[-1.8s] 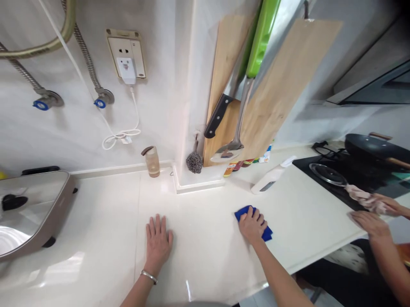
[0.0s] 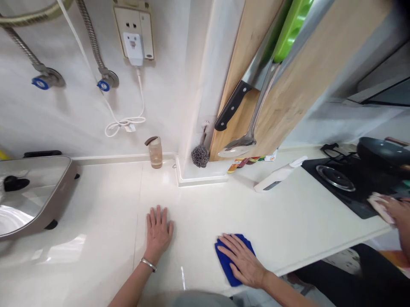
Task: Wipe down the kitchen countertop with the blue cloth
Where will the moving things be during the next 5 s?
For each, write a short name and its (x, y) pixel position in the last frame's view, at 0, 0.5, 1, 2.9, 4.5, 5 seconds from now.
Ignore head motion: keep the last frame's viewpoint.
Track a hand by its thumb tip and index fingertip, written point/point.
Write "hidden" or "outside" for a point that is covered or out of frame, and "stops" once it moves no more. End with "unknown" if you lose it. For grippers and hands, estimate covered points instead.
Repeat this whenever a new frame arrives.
blue cloth: (235, 258) (187, 216) (190, 220) (177, 222) (137, 181) (138, 170)
left hand: (170, 223)/(166, 209) (169, 224)/(166, 209) (165, 226)/(166, 211) (180, 237)/(197, 225) (148, 179)/(144, 169) (148, 169)/(146, 162)
right hand: (232, 263)/(218, 248) (181, 220)/(174, 206) (181, 223)/(179, 209) (251, 254)/(258, 241) unknown

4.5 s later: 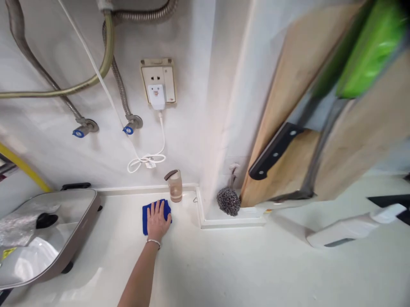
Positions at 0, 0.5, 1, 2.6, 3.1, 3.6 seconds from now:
blue cloth: (156, 217) (158, 203) (161, 241) (138, 241) (154, 208) (166, 245)
left hand: (168, 214)/(163, 202) (168, 202)/(166, 193) (175, 240)/(172, 223) (151, 238)/(147, 223) (165, 205)/(161, 195) (180, 244)/(175, 227)

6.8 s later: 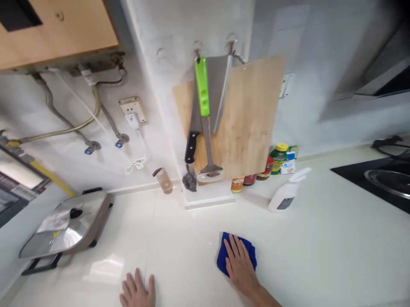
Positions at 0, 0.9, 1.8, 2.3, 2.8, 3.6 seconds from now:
blue cloth: (236, 255) (192, 235) (153, 291) (256, 291) (283, 297) (166, 251)
right hand: (230, 260)/(226, 241) (186, 238)/(185, 224) (152, 306)/(137, 290) (251, 298)/(240, 273) (272, 302)/(268, 274) (159, 260)/(157, 241)

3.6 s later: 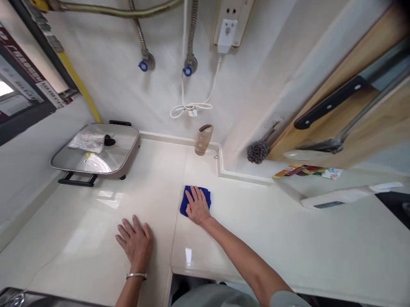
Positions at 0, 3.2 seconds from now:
blue cloth: (195, 202) (147, 193)
right hand: (187, 207)/(187, 192) (141, 201)/(134, 190)

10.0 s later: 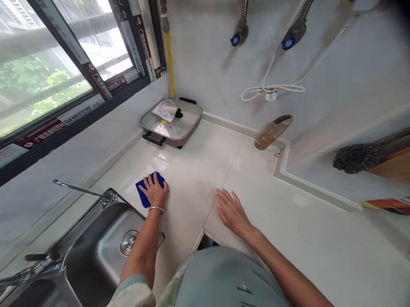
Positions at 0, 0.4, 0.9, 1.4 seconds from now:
blue cloth: (151, 188) (158, 221) (174, 244) (220, 212)
left hand: (164, 182)/(155, 173) (170, 215)/(163, 202) (187, 245)/(188, 226) (231, 225)/(241, 214)
right hand: (220, 210)/(214, 198) (243, 217)/(240, 203) (244, 216)/(240, 201) (250, 214)/(246, 199)

